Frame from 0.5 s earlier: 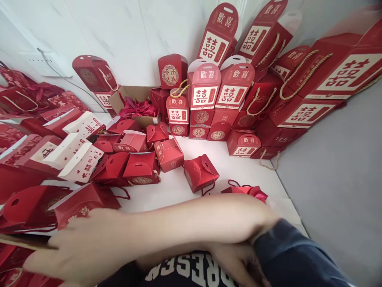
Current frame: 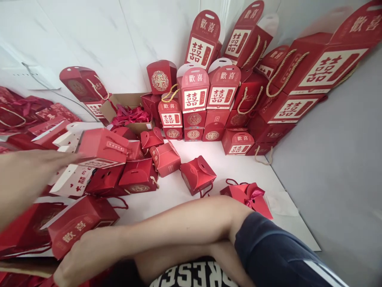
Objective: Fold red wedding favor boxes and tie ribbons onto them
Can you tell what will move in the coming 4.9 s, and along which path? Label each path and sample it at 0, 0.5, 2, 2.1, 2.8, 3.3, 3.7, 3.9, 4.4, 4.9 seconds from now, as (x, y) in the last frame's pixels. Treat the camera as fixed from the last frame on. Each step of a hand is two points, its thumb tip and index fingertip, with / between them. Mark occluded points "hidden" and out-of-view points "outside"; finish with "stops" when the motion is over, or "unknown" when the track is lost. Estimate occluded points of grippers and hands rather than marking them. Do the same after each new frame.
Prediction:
small red petal-top box with red cord: (198, 175) (216, 157) (235, 139) stops
small red box with gold emblem: hidden (192, 183) (197, 151) stops
medium red box with gold emblem and cord: (138, 177) (138, 177) (149, 171) (145, 173) (206, 171) (236, 156) (263, 143) (248, 128) stops
medium red petal-top box with gold emblem: (106, 179) (106, 179) hidden (120, 176) (178, 170) (215, 162) (211, 152) (208, 126) (203, 129) (222, 127)

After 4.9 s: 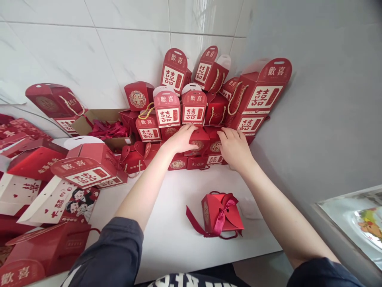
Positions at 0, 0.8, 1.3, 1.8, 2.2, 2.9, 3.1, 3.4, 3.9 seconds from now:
small light red box with gold cord: (152, 153) (152, 153) (152, 153) (157, 162) (160, 162) (152, 163) (148, 164) stops
tall red double-happiness box: (90, 166) (80, 164) (161, 132) (172, 135) stops
red double-happiness box with red cord: (48, 250) (48, 250) (48, 250) (48, 250) (48, 250) (42, 258) (58, 259) (107, 249) (143, 149)
small red double-happiness box: hidden (92, 172) (92, 172) (92, 172) (92, 172) (95, 179) (97, 178) stops
left hand: (199, 147)/(200, 128) (95, 160)/(45, 144) (163, 144)/(165, 116) (160, 148)/(164, 139) (158, 152)/(161, 146) (66, 244)/outside (67, 271)/(31, 256) (104, 264)/(98, 224) (66, 200)/(4, 202)
right hand: (222, 142)/(218, 132) (155, 150)/(150, 139) (166, 150)/(156, 109) (177, 149)/(169, 124) (175, 151)/(166, 136) (114, 176)/(100, 174) (85, 201)/(67, 194) (101, 273)/(52, 238) (141, 150)/(132, 137)

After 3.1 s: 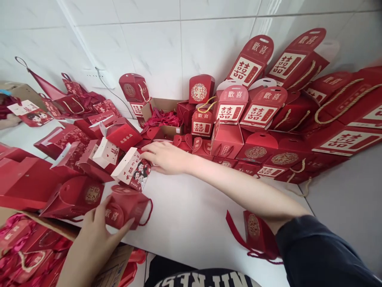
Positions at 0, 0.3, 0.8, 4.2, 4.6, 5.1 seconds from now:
red double-happiness box with red cord: (127, 207) (162, 216) (199, 137) (201, 129) stops
white-topped box with cartoon couple: (132, 170) (132, 170) (132, 169) (195, 221) stops
large red box with gold lettering and emblem: (124, 136) (124, 136) (124, 136) hidden (305, 121) (309, 127)
white-topped box with heart print: (106, 154) (106, 154) (106, 154) (106, 154) (116, 147) (123, 149)
left hand: (132, 219)/(112, 197) (157, 226)/(154, 192) (137, 165)/(104, 154) (213, 135)/(214, 97) (148, 141)/(124, 132) (154, 154)/(132, 147)
right hand: (152, 171)/(141, 161) (160, 233)/(131, 191) (195, 138)/(188, 124) unknown

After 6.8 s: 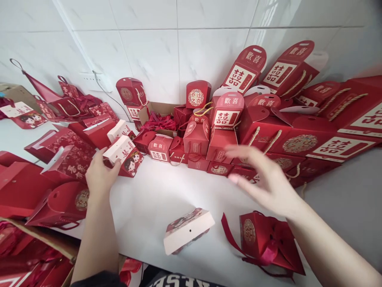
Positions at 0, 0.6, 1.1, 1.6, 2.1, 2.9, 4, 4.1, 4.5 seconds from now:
tall red double-happiness box: (224, 132) (224, 132) (224, 132) (224, 132) (224, 132) (224, 132) (224, 132) (224, 132) (229, 147)
white-topped box with cartoon couple: (189, 230) (159, 187) (151, 171) (154, 166) stops
large red round-flap box with red rope: (63, 205) (63, 205) (74, 204) (167, 246) (205, 201) (212, 193) (248, 96) (248, 89) (236, 109)
red folded box with cream label: (107, 150) (120, 140) stops
left hand: (121, 159)/(106, 149) (109, 166)/(78, 158) (83, 196)/(63, 202) (150, 234)/(144, 232) (191, 199)/(201, 180) (198, 207)/(206, 183) (181, 169)/(181, 156) (203, 159)/(202, 142) (236, 158)/(231, 140)
right hand: (229, 182)/(226, 157) (168, 187)/(156, 175) (169, 193)/(158, 181) (185, 275)/(170, 187) (210, 237)/(213, 182) (214, 212)/(213, 197) (249, 96)/(259, 72) (250, 76)/(259, 59) (234, 97)/(240, 89)

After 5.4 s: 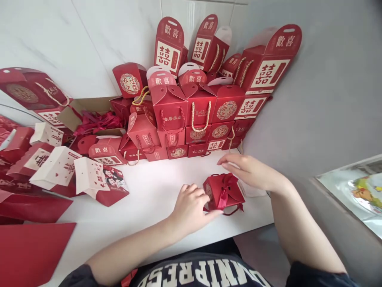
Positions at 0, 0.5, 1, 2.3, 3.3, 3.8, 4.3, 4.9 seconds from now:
red favor box with satin ribbon: (223, 192) (179, 201) (169, 206) (169, 175) (168, 186) stops
left hand: (224, 215)/(208, 209) (167, 185)/(162, 192) (158, 204)/(148, 210) (150, 177)/(142, 185) (159, 180)/(167, 181) (164, 180)/(171, 183) (164, 181)/(171, 188) (168, 183)/(174, 177)
right hand: (224, 165)/(219, 167) (205, 180)/(203, 178) (181, 179)/(179, 178) (188, 172)/(194, 181) (188, 182)/(190, 187) (185, 179)/(180, 183) (184, 175)/(177, 179) (181, 179)/(174, 178)

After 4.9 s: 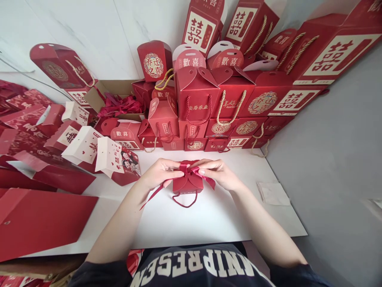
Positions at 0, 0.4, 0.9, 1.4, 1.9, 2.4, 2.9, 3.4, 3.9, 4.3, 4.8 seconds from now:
left hand: (185, 174)/(190, 168) (185, 175)/(190, 172) (188, 173)/(186, 171) (188, 172)/(183, 163) (191, 176)/(188, 173) (188, 168)/(182, 168) (186, 166)/(181, 166) (187, 172)/(186, 167) (183, 170)/(187, 173) (184, 170)/(181, 172) (181, 169)/(180, 172)
right hand: (199, 172)/(192, 170) (202, 166)/(197, 169) (195, 170)/(191, 169) (195, 173)/(189, 174) (187, 168)/(192, 164) (191, 164)/(192, 168) (192, 171)/(190, 172) (192, 171)/(192, 171) (193, 166)/(191, 168) (189, 172)/(187, 171) (189, 173)/(191, 173)

